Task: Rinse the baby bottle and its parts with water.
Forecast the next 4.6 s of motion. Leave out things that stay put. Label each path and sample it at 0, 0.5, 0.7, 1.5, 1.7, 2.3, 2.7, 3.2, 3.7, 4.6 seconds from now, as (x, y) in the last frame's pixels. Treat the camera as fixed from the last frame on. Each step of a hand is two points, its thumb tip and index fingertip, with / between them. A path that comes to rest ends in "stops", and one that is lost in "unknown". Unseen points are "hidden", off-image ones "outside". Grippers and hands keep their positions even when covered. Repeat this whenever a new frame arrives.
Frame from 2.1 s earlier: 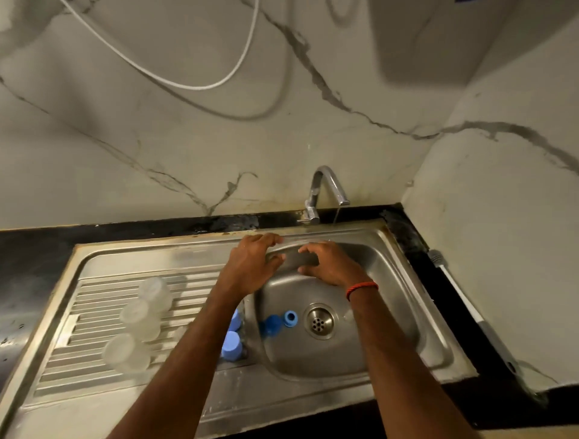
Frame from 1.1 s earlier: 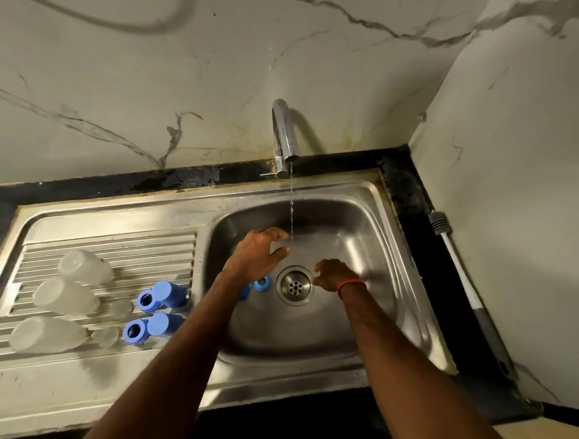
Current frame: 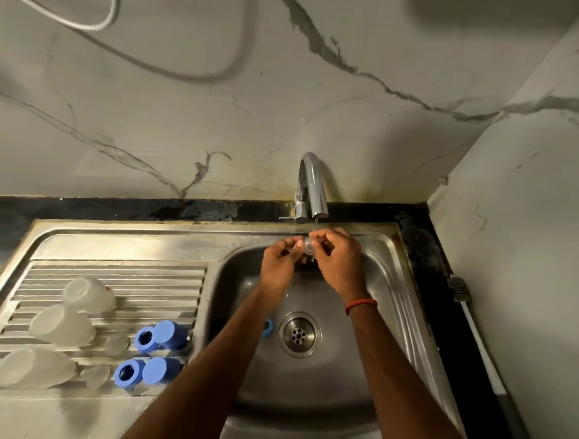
left hand: (301, 244)/(306, 243) (303, 245)/(310, 252) (298, 249)/(309, 248) (295, 230)/(301, 230) (296, 234)/(312, 238) (293, 234)/(305, 232) (299, 240)/(307, 232) (306, 246)/(315, 248) (308, 254)/(313, 250) (301, 243)/(307, 240)
right hand: (314, 241)/(313, 235) (315, 222)/(308, 239) (308, 225)/(303, 238) (307, 243)/(310, 233) (306, 249)/(307, 242) (300, 241)/(300, 234) (303, 245)/(309, 222) (304, 238)/(308, 239) (308, 245)/(314, 242) (314, 251)/(310, 249)

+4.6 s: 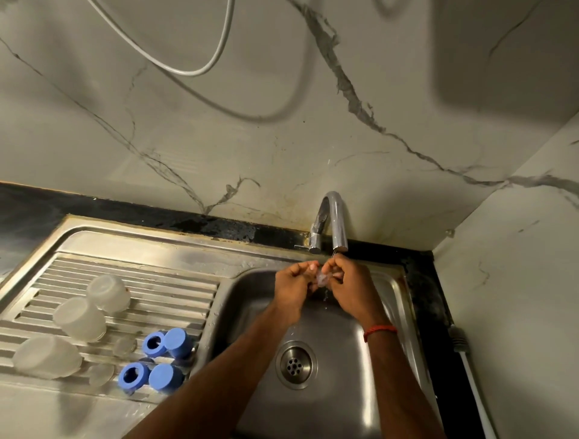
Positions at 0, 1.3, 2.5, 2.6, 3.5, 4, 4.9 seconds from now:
clear silicone bottle nipple: (322, 278) (307, 310) (140, 303) (138, 308) (144, 318) stops
left hand: (314, 269)/(320, 267) (293, 307)/(289, 304) (91, 260)/(101, 249) (84, 261)/(94, 249) (115, 261)/(124, 244) (203, 280)/(209, 263) (263, 305)/(266, 290)
right hand: (326, 279)/(323, 275) (305, 297)/(302, 297) (145, 293)/(138, 291) (143, 298)/(134, 297) (154, 293)/(156, 284) (222, 304)/(227, 299) (258, 353)/(258, 334)

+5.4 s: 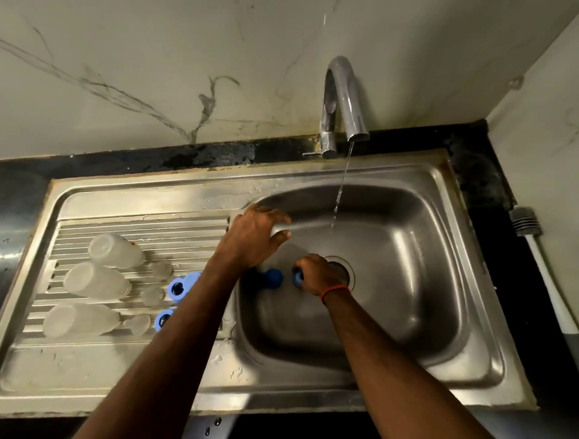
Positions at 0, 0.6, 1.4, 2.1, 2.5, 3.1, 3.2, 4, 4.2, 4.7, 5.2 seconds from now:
light blue bottle collar ring: (299, 278) (341, 182) (341, 163) (324, 167) (339, 177) (335, 176) (336, 180) stops
left hand: (288, 232)/(288, 218) (328, 172)/(338, 182) (326, 175)/(340, 182) (308, 168)/(322, 167) (320, 166)/(342, 169) (318, 169)/(334, 170) (319, 173)/(334, 173) (319, 174)/(331, 175) (315, 172)/(330, 174) (331, 191)/(340, 197) (318, 189)/(326, 186)
right hand: (301, 277)/(296, 272) (341, 184)/(342, 165) (337, 165)/(330, 167) (319, 165)/(316, 159) (335, 191)/(332, 175) (331, 192)/(337, 173) (329, 195)/(331, 184) (328, 198)/(331, 171) (326, 203)/(328, 185) (326, 163)/(324, 166) (323, 186)/(323, 174)

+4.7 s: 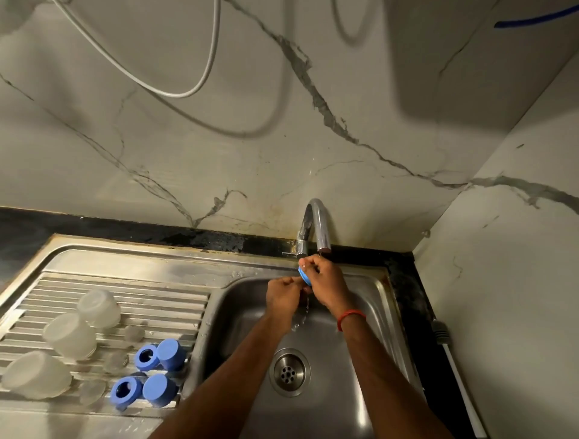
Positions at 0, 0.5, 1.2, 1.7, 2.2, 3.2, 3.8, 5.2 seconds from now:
light blue bottle collar ring: (305, 275) (307, 276) (273, 288) (212, 280) (165, 302) (158, 327) (164, 328) (164, 328)
translucent blue bottle cap: hidden hidden (228, 365) (228, 365) (228, 365) (228, 365) (228, 365) (292, 293)
left hand: (303, 282)/(309, 288) (293, 279)/(300, 278) (260, 296)/(259, 294) (195, 274)/(197, 268) (132, 268)/(140, 261) (139, 269)/(144, 258) (196, 284)/(201, 268) (272, 284)/(270, 278)
right hand: (302, 260)/(300, 262) (298, 277)/(299, 268) (262, 297)/(264, 282) (200, 290)/(204, 272) (160, 314)/(161, 290) (154, 334)/(158, 306) (206, 307)/(216, 299) (291, 300)/(287, 293)

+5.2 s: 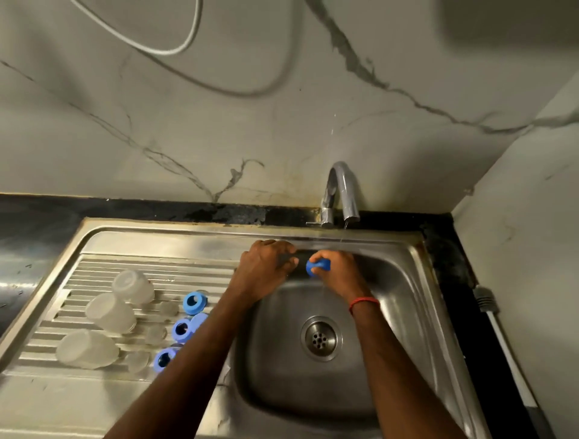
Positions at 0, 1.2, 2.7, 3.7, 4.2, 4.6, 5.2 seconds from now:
translucent blue bottle cap: (318, 266) (340, 247) (338, 254) (332, 258) (334, 278) (312, 276) (204, 286)
left hand: (295, 259)/(293, 252) (329, 243)/(334, 245) (309, 245)/(316, 248) (311, 246)/(316, 245) (325, 274)/(328, 287) (303, 279)/(302, 278) (187, 259)/(192, 252)
right hand: (316, 273)/(312, 266) (339, 228)/(328, 238) (329, 266)/(337, 243) (326, 264)/(333, 244) (322, 262)/(326, 268) (299, 262)/(304, 257) (202, 286)/(197, 265)

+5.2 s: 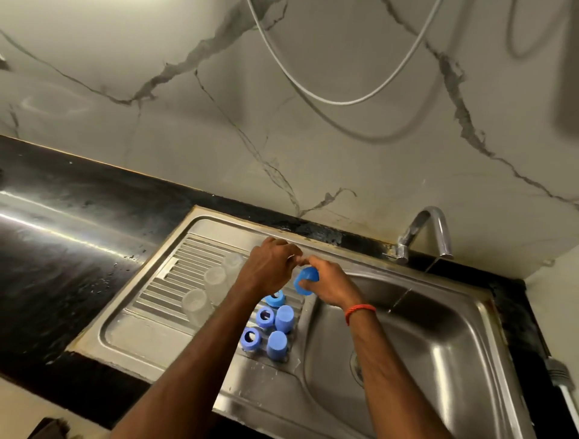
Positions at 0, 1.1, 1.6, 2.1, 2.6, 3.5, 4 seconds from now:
translucent blue bottle cap: (307, 281) (291, 295) stops
left hand: (298, 255)/(299, 250) (276, 255)/(279, 253) (287, 262)/(290, 255) (334, 287)/(336, 257) (374, 326)/(373, 287) (329, 377)/(324, 332) (231, 324)/(231, 296)
right hand: (301, 281)/(298, 263) (291, 307)/(290, 279) (305, 302)/(307, 275) (340, 304)/(348, 278) (380, 340)/(387, 309) (330, 378)/(336, 341) (243, 338)/(244, 311)

